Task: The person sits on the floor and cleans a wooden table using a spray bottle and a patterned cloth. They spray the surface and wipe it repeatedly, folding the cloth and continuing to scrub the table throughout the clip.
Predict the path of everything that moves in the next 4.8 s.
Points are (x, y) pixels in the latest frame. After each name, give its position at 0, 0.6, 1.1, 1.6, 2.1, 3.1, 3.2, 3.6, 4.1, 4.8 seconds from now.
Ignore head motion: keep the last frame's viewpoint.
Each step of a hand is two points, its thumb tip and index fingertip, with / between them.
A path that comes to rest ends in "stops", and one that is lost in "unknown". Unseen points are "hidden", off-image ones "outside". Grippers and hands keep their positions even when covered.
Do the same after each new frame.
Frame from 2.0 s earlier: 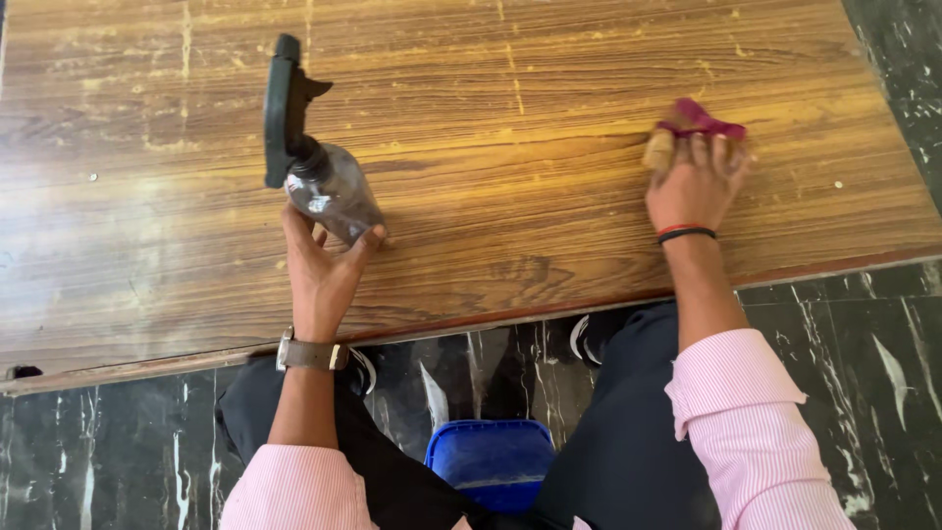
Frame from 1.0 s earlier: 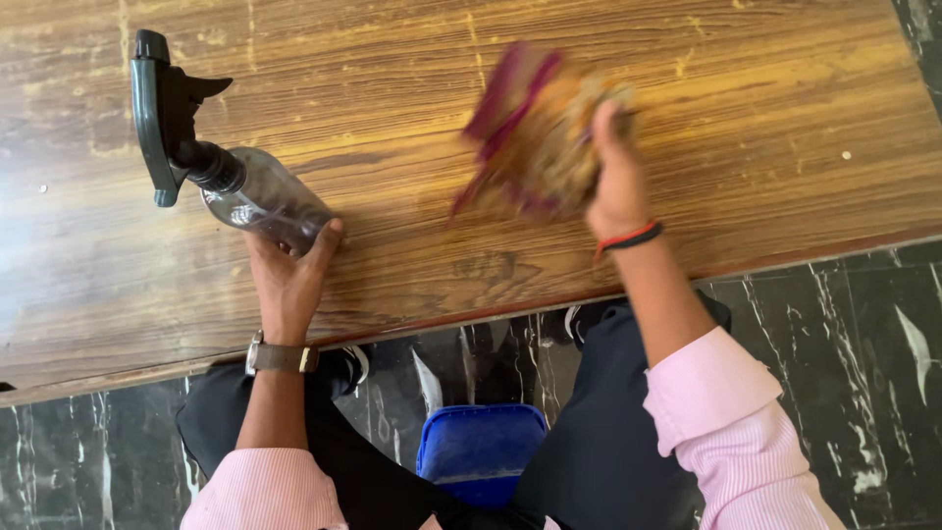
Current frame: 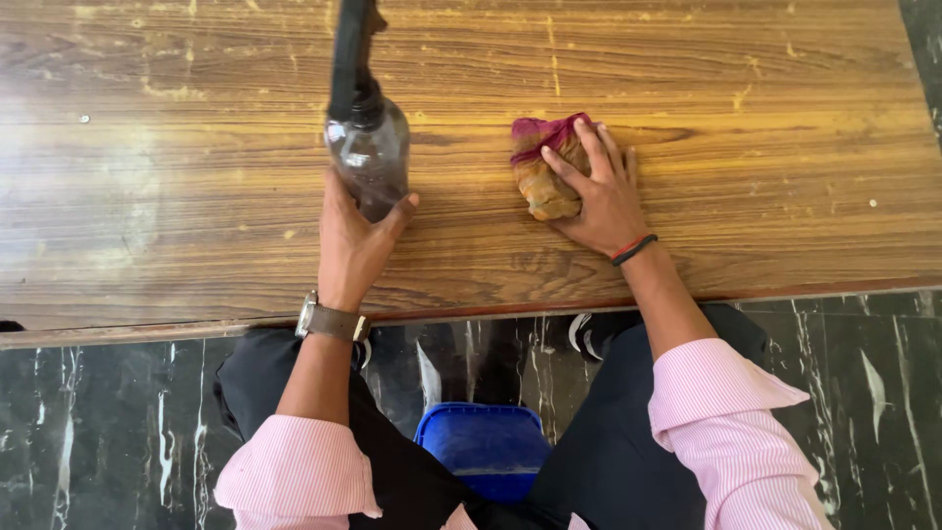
clear spray bottle with black trigger: (367, 137) (367, 134) (377, 147) (381, 151) (360, 157) (466, 190) (475, 195) (462, 196) (371, 161) (383, 161)
orange and magenta patterned cloth: (549, 163) (466, 161) (574, 212) (502, 134) (530, 213) (574, 181) (622, 148) (480, 255) (661, 130) (488, 208)
left hand: (416, 200)/(364, 168) (420, 199)/(367, 173) (422, 206)/(360, 163) (429, 210)/(319, 142) (410, 201)/(296, 164) (463, 243)/(396, 173) (467, 244)/(399, 173) (462, 237)/(388, 168) (420, 192)/(310, 147) (424, 196)/(331, 145)
right hand: (542, 223)/(544, 157) (473, 207)/(460, 157) (585, 254)/(574, 200) (509, 169)/(522, 129) (547, 245)/(529, 200) (569, 200)/(574, 156) (600, 159)/(611, 128) (474, 261)/(462, 230) (673, 119)/(674, 114) (490, 262)/(468, 217)

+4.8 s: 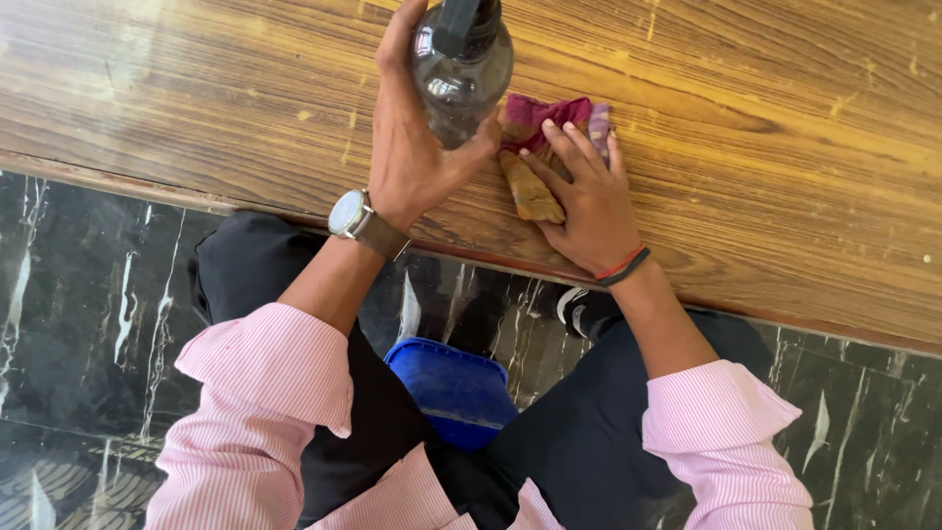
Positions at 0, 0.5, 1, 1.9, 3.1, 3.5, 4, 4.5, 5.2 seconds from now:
clear spray bottle with black trigger: (461, 56) (462, 54) (460, 57) (471, 61) (489, 78) (477, 62) (430, 46) (422, 53) (420, 58)
orange and magenta patterned cloth: (548, 150) (828, 117) (597, 127) (735, 125) (515, 208) (703, 123) (561, 156) (568, 157) (752, 158)
left hand: (489, 115)/(408, 14) (494, 112)/(412, 15) (493, 115)/(409, 20) (503, 121)/(419, 26) (494, 148)/(434, 37) (482, 142)/(425, 31) (459, 98)/(387, 11) (454, 79)/(387, 20) (451, 79)/(383, 28)
right hand: (529, 211)/(523, 154) (880, 120)/(852, 124) (563, 189)/(573, 130) (697, 125)/(743, 99) (517, 240)/(502, 186) (659, 139)/(700, 110) (557, 201)/(564, 142) (547, 199)/(574, 140) (711, 163)/(743, 154)

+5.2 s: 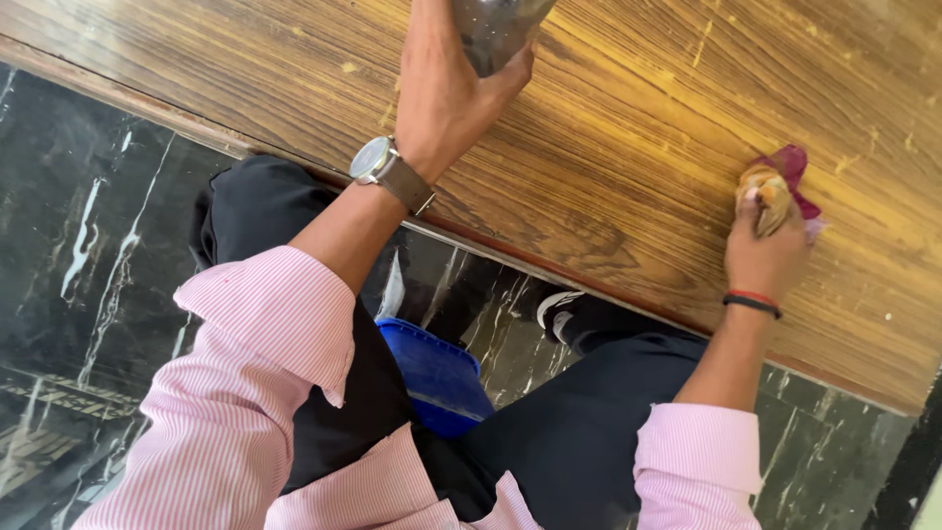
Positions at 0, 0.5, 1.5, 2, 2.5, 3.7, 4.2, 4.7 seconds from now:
clear spray bottle with black trigger: (497, 21) (509, 8) outside outside outside outside outside outside
orange and magenta patterned cloth: (776, 188) (564, 179) (597, 157) (731, 176) (612, 156) (710, 115) (652, 122) (601, 127)
left hand: (523, 49)/outside (529, 55)/outside (471, 65)/outside (516, 57)/outside (529, 56)/outside (555, 87)/(520, 2) stops
right hand: (737, 186)/(766, 184) (557, 245)/(563, 181) (568, 215)/(590, 159) (682, 185)/(735, 168) (589, 212)/(624, 158) (658, 152)/(707, 108) (622, 173)/(653, 126) (574, 189)/(600, 127)

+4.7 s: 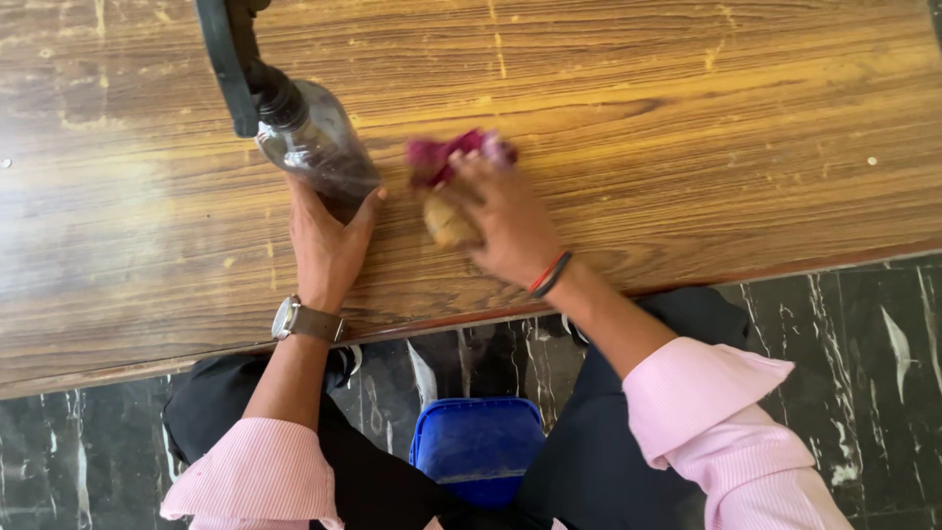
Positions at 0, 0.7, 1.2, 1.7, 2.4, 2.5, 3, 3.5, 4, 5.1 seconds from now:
orange and magenta patterned cloth: (452, 181) (473, 155) (647, 109) (517, 152) (701, 73) (680, 78) (504, 168) (590, 124) (594, 103) (433, 221)
left hand: (382, 192)/(309, 149) (390, 192)/(315, 158) (393, 194)/(319, 156) (392, 191)/(322, 156) (392, 191)/(321, 155) (393, 190)/(321, 156) (393, 191)/(322, 155) (392, 192)/(321, 155) (392, 192)/(327, 160) (382, 190)/(320, 167)
right hand: (469, 239)/(447, 185) (471, 218)/(469, 157) (707, 86)/(676, 95) (476, 206)/(488, 159) (678, 95)/(683, 91) (623, 118)/(676, 76) (582, 142)/(546, 144) (561, 172)/(581, 112) (566, 154)/(577, 92) (459, 264)/(433, 208)

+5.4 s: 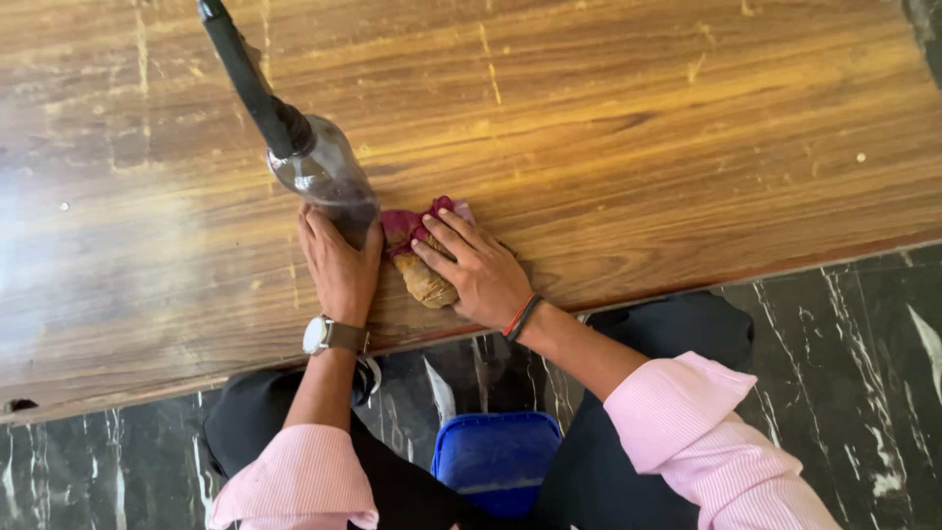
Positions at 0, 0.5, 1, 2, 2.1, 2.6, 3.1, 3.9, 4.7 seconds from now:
clear spray bottle with black trigger: (311, 156) (337, 165) (330, 167) (307, 167) (305, 168) (309, 173) (313, 174) (325, 165) (319, 172)
orange and magenta patterned cloth: (424, 250) (437, 127) (665, 90) (436, 284) (430, 270) (403, 153) (618, 101) (447, 271) (485, 107)
right hand: (449, 287)/(415, 241) (456, 164)/(435, 115) (651, 121)/(671, 86) (452, 324)/(425, 273) (448, 308)/(422, 258) (421, 194)/(403, 141) (613, 144)/(622, 96) (465, 320)/(443, 267) (494, 148)/(493, 104)

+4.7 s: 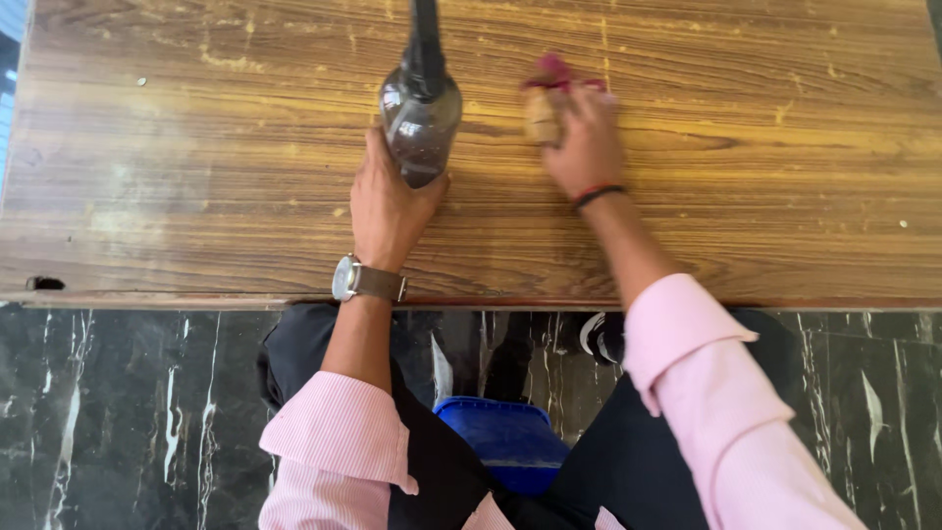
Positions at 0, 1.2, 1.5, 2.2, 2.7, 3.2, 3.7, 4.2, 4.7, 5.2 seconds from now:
clear spray bottle with black trigger: (421, 109) (420, 109) (425, 111) (419, 118) (422, 114) (421, 113) (419, 119) (407, 121) (387, 118) (399, 126)
orange and magenta patterned cloth: (555, 97) (491, 185) (489, 95) (669, 188) (504, 265) (484, 93) (671, 148) (595, 244) (466, 192) (516, 103)
left hand: (447, 178)/(390, 129) (451, 181)/(399, 146) (453, 181)/(399, 140) (453, 185)/(400, 138) (453, 185)/(398, 145) (443, 186)/(385, 135) (458, 182)/(396, 141) (447, 169)/(382, 123) (427, 165)/(360, 118) (438, 172)/(368, 123)
right hand: (551, 139)/(564, 96) (493, 230)/(489, 171) (479, 146)/(483, 87) (654, 228)/(669, 182) (516, 312)/(508, 251) (472, 160)/(472, 101) (659, 184)/(675, 139) (588, 289)/(595, 236) (475, 235)/(470, 177) (518, 147)/(522, 98)

